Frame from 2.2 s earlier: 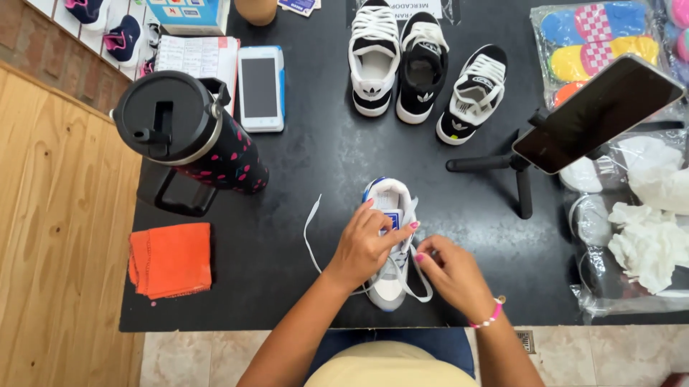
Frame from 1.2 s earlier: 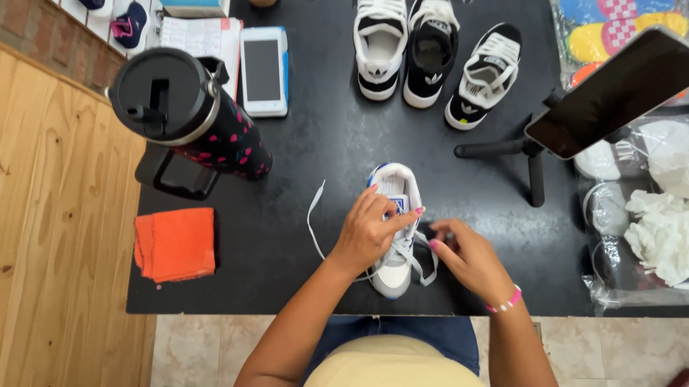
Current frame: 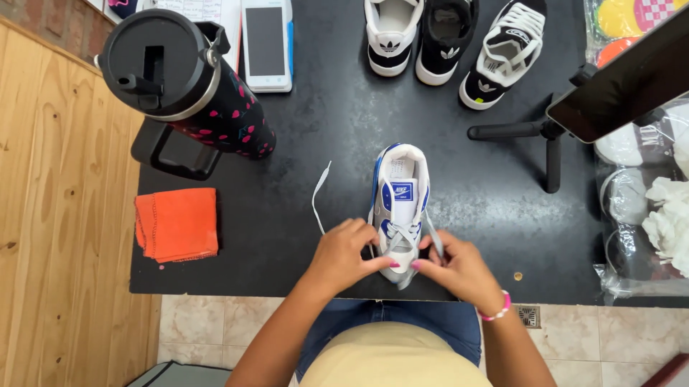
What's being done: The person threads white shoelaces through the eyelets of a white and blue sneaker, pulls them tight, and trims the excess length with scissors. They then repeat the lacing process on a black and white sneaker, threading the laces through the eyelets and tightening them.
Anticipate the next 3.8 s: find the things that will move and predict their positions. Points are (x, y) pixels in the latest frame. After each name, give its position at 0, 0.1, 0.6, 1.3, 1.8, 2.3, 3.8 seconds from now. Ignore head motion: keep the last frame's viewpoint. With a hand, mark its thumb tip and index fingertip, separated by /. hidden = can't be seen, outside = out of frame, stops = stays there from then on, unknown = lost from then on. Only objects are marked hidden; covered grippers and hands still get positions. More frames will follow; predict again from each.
white shoelace: (401, 235) (401, 237) (391, 258) (413, 190) (411, 182) (409, 182) (393, 239)
left hand: (394, 262)/(372, 246) (389, 261)/(375, 258) (362, 311)/(377, 306) (375, 243)/(381, 234) (389, 224)/(393, 225) (395, 238)/(387, 234) (384, 234)/(380, 240)
right hand: (416, 267)/(422, 250) (410, 266)/(416, 261) (400, 260)/(394, 261) (410, 106)/(422, 104) (390, 262)/(389, 197) (389, 244)/(386, 196) (382, 248)/(385, 196)

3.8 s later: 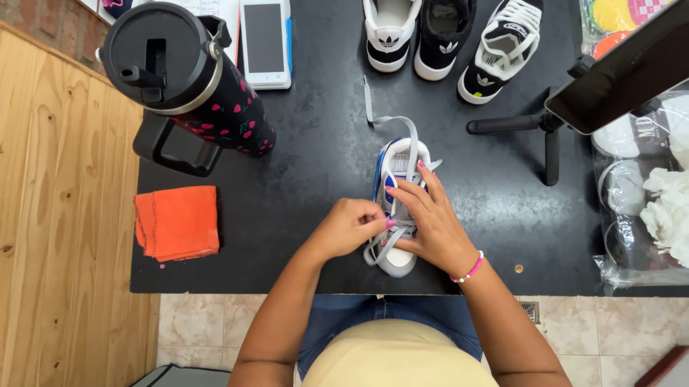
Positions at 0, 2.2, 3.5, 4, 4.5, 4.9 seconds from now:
white shoelace: (395, 231) (410, 232) stops
left hand: (387, 225)/(383, 231) outside unknown
right hand: (385, 240)/(387, 187) (374, 217)/(376, 191) (381, 219)/(382, 198) (382, 216)/(383, 192) (387, 218)/(392, 187) (391, 234)/(401, 177)

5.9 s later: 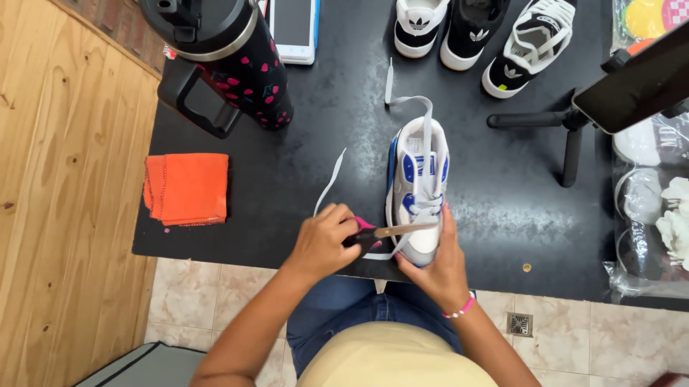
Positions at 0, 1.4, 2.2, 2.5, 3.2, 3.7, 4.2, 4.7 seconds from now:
pink and black scissors: (381, 232) (363, 171) (374, 231) (391, 243) (405, 253) stops
left hand: (369, 243)/(358, 232) (375, 194)/(360, 187) (388, 267)/(382, 293) (398, 288)/(384, 310) (410, 288)/(394, 319) (411, 289)/(393, 320) (411, 289)/(393, 319) (417, 287)/(402, 313)
right hand: (395, 256)/(449, 200) (407, 258)/(470, 190) (435, 209)/(444, 201) (434, 204)/(441, 201) (450, 198)/(446, 194) (440, 200)/(441, 202) stops

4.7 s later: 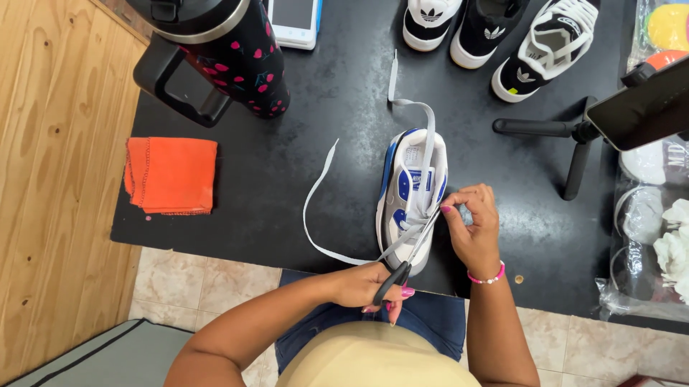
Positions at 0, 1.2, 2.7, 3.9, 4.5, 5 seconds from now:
white shoelace: (418, 219) (418, 219) (424, 193) (413, 231) (422, 233) (420, 241)
pink and black scissors: (407, 262) (313, 228) (257, 191) stops
left hand: (413, 298)/(395, 323) (304, 259)/(308, 259) (426, 222)/(423, 224) (410, 216)/(421, 205) (435, 196)/(421, 190) (438, 205)/(425, 197)
right hand: (443, 202)/(446, 206) (541, 204)/(537, 207) (388, 255)/(449, 195) (432, 230)/(439, 205) (433, 236)/(435, 235) (448, 230)/(449, 231)

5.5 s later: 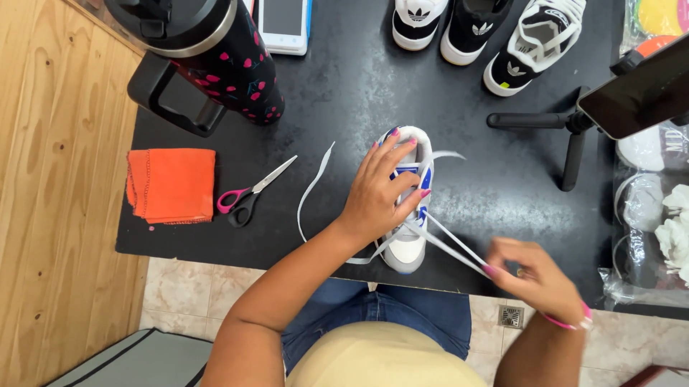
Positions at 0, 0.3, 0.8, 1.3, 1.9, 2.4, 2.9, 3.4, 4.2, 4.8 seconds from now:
white and blue sneaker: (406, 199) (406, 199) (405, 199) (405, 199) (404, 200) (404, 201) (404, 201) (404, 201) (409, 179) (408, 179)
white shoelace: (422, 231) (420, 228) (418, 227) (419, 227) (416, 228) (410, 229) (388, 244) (420, 193) (419, 182) (406, 209)
left hand: (427, 190)/(415, 189) (421, 187)/(419, 187) (418, 179)/(429, 180) (426, 183)/(435, 184) (420, 184)/(432, 186) (394, 262)/(380, 259) (379, 322)/(392, 311) (374, 249)/(379, 242) (409, 203)/(398, 208) (406, 247)/(389, 246)
right hand: (480, 263)/(498, 278) (469, 246)/(469, 224) (445, 230)/(451, 237) (458, 230)/(468, 201) (487, 219)/(486, 236) (422, 249)/(431, 251) (421, 235)/(407, 228) (417, 88)/(420, 94) (381, 225)/(442, 168) (387, 220)/(442, 168)

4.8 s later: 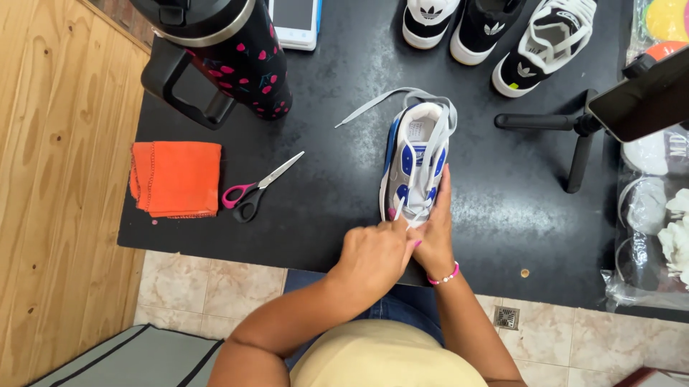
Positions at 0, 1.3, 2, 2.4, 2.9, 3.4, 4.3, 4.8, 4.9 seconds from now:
white shoelace: (415, 204) (401, 215) (405, 217) (426, 201) (430, 177) (427, 179) (426, 206) (434, 209) (435, 215)
left hand: (412, 242)/(395, 242) (380, 213)/(369, 207) (348, 212)/(337, 203) (424, 208)/(423, 199) (431, 206)/(422, 207) (436, 213)/(421, 205) (447, 168)/(424, 168) (439, 160)/(422, 163) (442, 160)/(422, 166)
right hand: (393, 215)/(449, 164) (390, 214)/(451, 162) (391, 217)/(453, 162) (433, 219)/(456, 180) (395, 224)/(447, 163) (393, 223)/(449, 167) (431, 198)/(434, 190) (468, 233)/(471, 233) (472, 244)/(473, 241)

